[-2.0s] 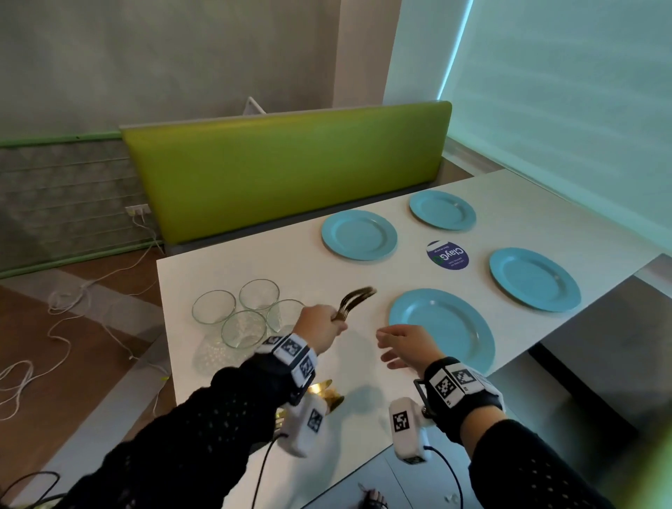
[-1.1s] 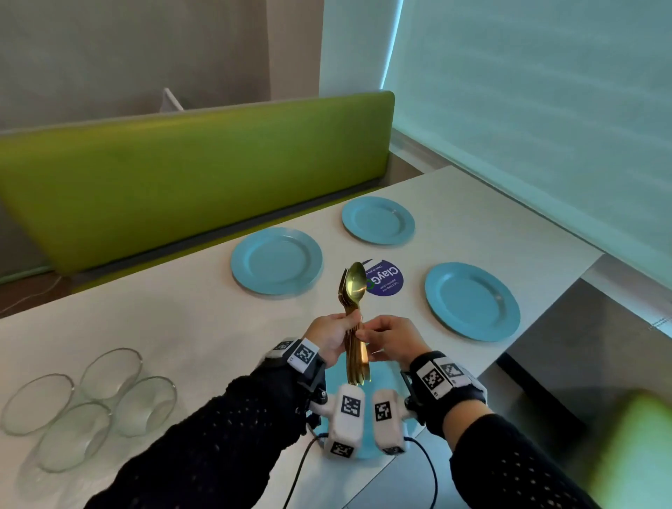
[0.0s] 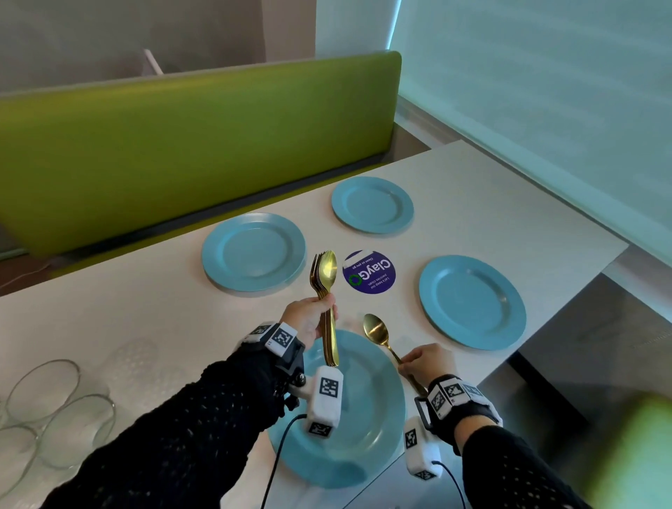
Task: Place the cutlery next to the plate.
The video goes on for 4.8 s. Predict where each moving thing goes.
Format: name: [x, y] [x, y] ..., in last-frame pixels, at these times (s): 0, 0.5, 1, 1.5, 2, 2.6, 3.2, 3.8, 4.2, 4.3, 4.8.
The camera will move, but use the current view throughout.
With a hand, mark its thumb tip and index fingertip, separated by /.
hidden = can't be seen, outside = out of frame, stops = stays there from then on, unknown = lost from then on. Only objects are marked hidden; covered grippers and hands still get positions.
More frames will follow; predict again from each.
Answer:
bunch of gold spoons and forks: [327, 306] [328, 306] [344, 306] [388, 278] [414, 247] [416, 248] [418, 247] [410, 245] [382, 245] [375, 247] [352, 243]
gold spoon: hidden hidden hidden hidden [486, 254] [507, 272] [502, 273] [505, 275] stops
left hand: [334, 298]/[334, 305] [335, 298]/[335, 306] [351, 307]/[351, 308] [393, 275]/[398, 277] [422, 245]/[417, 247] [423, 245]/[418, 246] [426, 245]/[423, 245] [416, 247]/[418, 246] [395, 255]/[392, 253] [387, 259]/[385, 256] [365, 249]/[364, 250]
right hand: [400, 371]/[399, 368] [396, 370]/[394, 367] [380, 320]/[386, 318] [393, 288]/[393, 285] [486, 259]/[483, 259] [512, 274]/[507, 278] [507, 280]/[506, 286] [456, 235]/[450, 230] [397, 243]/[384, 242] [389, 246]/[378, 247] [376, 246]/[372, 248]

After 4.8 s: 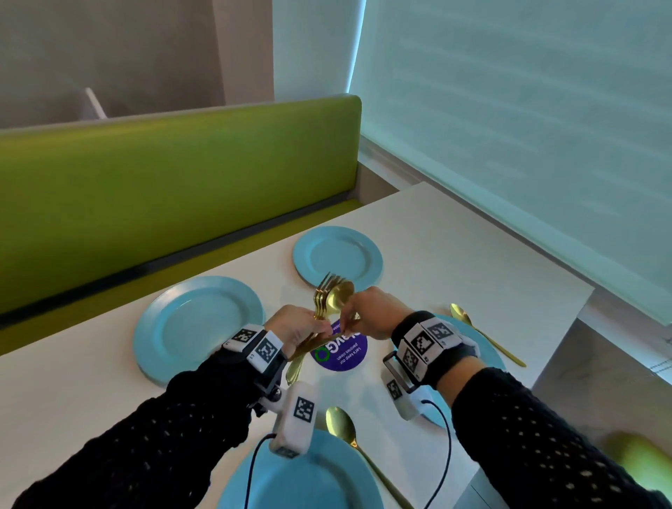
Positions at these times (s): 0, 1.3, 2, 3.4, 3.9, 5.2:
bunch of gold spoons and forks: [315, 323] [295, 271] [301, 271] [284, 285] [262, 301] [211, 284]
gold spoon: hidden hidden hidden hidden [268, 313] [257, 293]
left hand: [331, 329]/[330, 332] [302, 270]/[304, 271] [308, 269]/[310, 269] [292, 293]/[298, 291] [269, 300]/[272, 308] [217, 281]/[222, 283]
right hand: [344, 326]/[339, 327] [389, 250]/[387, 254] [386, 248]/[381, 248] [299, 278]/[289, 282] [285, 301]/[275, 306] [265, 294]/[272, 290]

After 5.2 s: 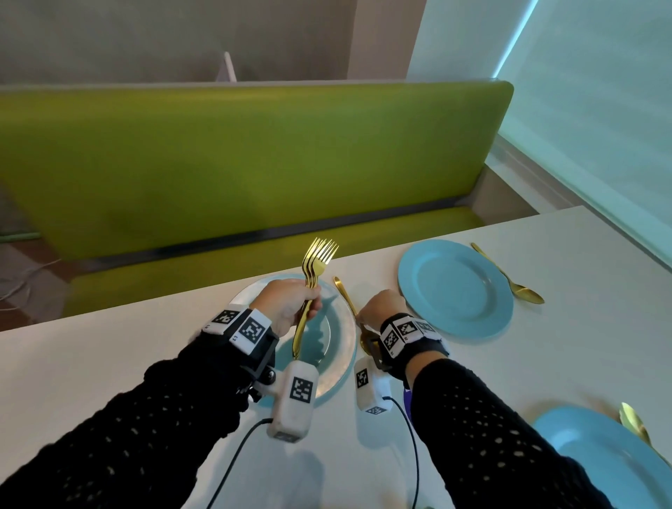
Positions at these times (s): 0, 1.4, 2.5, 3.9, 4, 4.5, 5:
bunch of gold spoons and forks: [310, 294] [335, 306] [334, 296] [335, 347] [342, 367] [328, 427] [181, 381]
gold fork: hidden [393, 319] [400, 313] [397, 300] stops
gold fork: hidden hidden hidden hidden hidden [354, 462] [280, 420]
left hand: [317, 291]/[322, 296] [342, 312]/[348, 321] [341, 295]/[346, 295] [352, 363]/[354, 354] [362, 396]/[358, 377] [338, 443]/[346, 434] [187, 372]/[198, 372]
right hand: [362, 313]/[368, 308] [403, 322]/[401, 324] [406, 320]/[406, 325] [371, 344]/[362, 336] [371, 377]/[360, 369] [384, 446]/[368, 446] [282, 419]/[288, 414]

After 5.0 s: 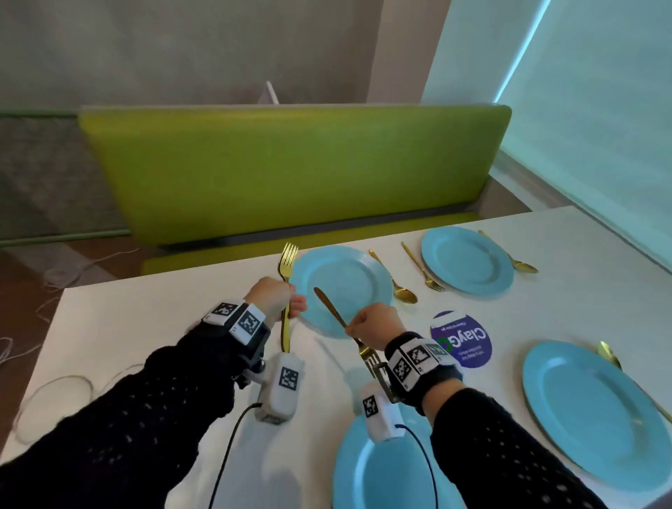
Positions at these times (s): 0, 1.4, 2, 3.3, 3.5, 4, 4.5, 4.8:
bunch of gold spoons and forks: [287, 294] [240, 286] [234, 282] [437, 361] hidden hidden hidden hidden
gold fork: [349, 329] [284, 309] [284, 295] stops
gold fork: hidden hidden hidden hidden [498, 402] [539, 445] [536, 435] [539, 434]
gold fork: hidden hidden hidden hidden [447, 379] [462, 386] stops
left hand: [291, 287]/[296, 289] [246, 279]/[251, 284] [240, 273]/[243, 280] [440, 359]/[443, 351] [457, 378]/[453, 371] [473, 382]/[470, 377] [474, 378]/[471, 374] [478, 382]/[474, 377]
right hand: [351, 327]/[352, 328] [277, 319]/[287, 318] [276, 302]/[288, 305] [442, 371]/[446, 379] [493, 406]/[501, 415] [541, 455]/[548, 462] [542, 449]/[555, 439] [545, 446]/[561, 437]

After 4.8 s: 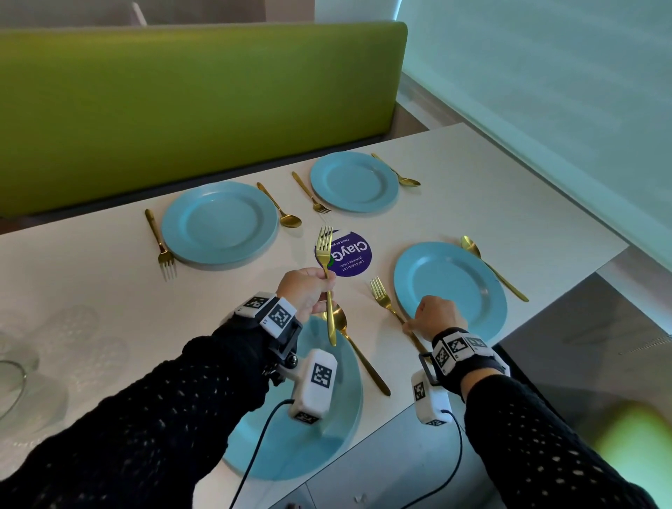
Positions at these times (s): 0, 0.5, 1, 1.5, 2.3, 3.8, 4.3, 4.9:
gold fork: [328, 285] [326, 291] [321, 306] [177, 423] outside [143, 473] [127, 479] outside
left hand: [336, 281]/[335, 278] [334, 284]/[334, 281] [330, 290]/[334, 289] [241, 364]/[246, 371] [73, 428]/[73, 431] [57, 445]/[51, 455] [52, 469]/[58, 465] outside
right hand: [404, 325]/[419, 316] [406, 324]/[420, 316] [337, 299]/[345, 309] [235, 380]/[227, 394] [155, 483]/[171, 471] [207, 442]/[233, 428] [198, 434]/[222, 431] [143, 451]/[160, 460]

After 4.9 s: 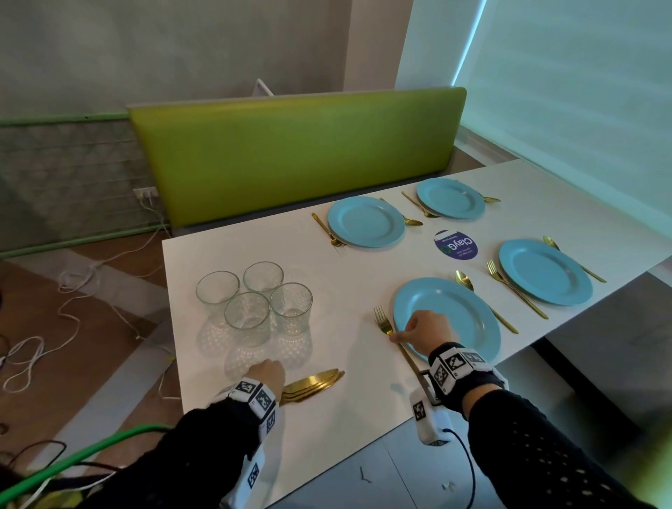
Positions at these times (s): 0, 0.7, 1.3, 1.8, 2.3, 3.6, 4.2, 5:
bunch of gold knives: [294, 391] [315, 356] [366, 335] [347, 317] [343, 310] [351, 314] [370, 307] [462, 267]
gold knife: hidden hidden hidden [397, 338] [385, 353] [389, 348] [406, 364] [406, 364]
left hand: [272, 381]/[274, 369] [308, 367]/[305, 369] [373, 345]/[374, 336] [353, 322]/[355, 316] [351, 314]/[354, 315] [357, 318]/[359, 317] [376, 312]/[378, 311] [457, 279]/[471, 275]
right hand: [390, 335]/[409, 334] [369, 337]/[381, 347] [367, 337]/[373, 347] [394, 343]/[400, 351] [386, 357]/[388, 359] [391, 352]/[393, 354] [411, 322]/[419, 334] [462, 272]/[465, 273]

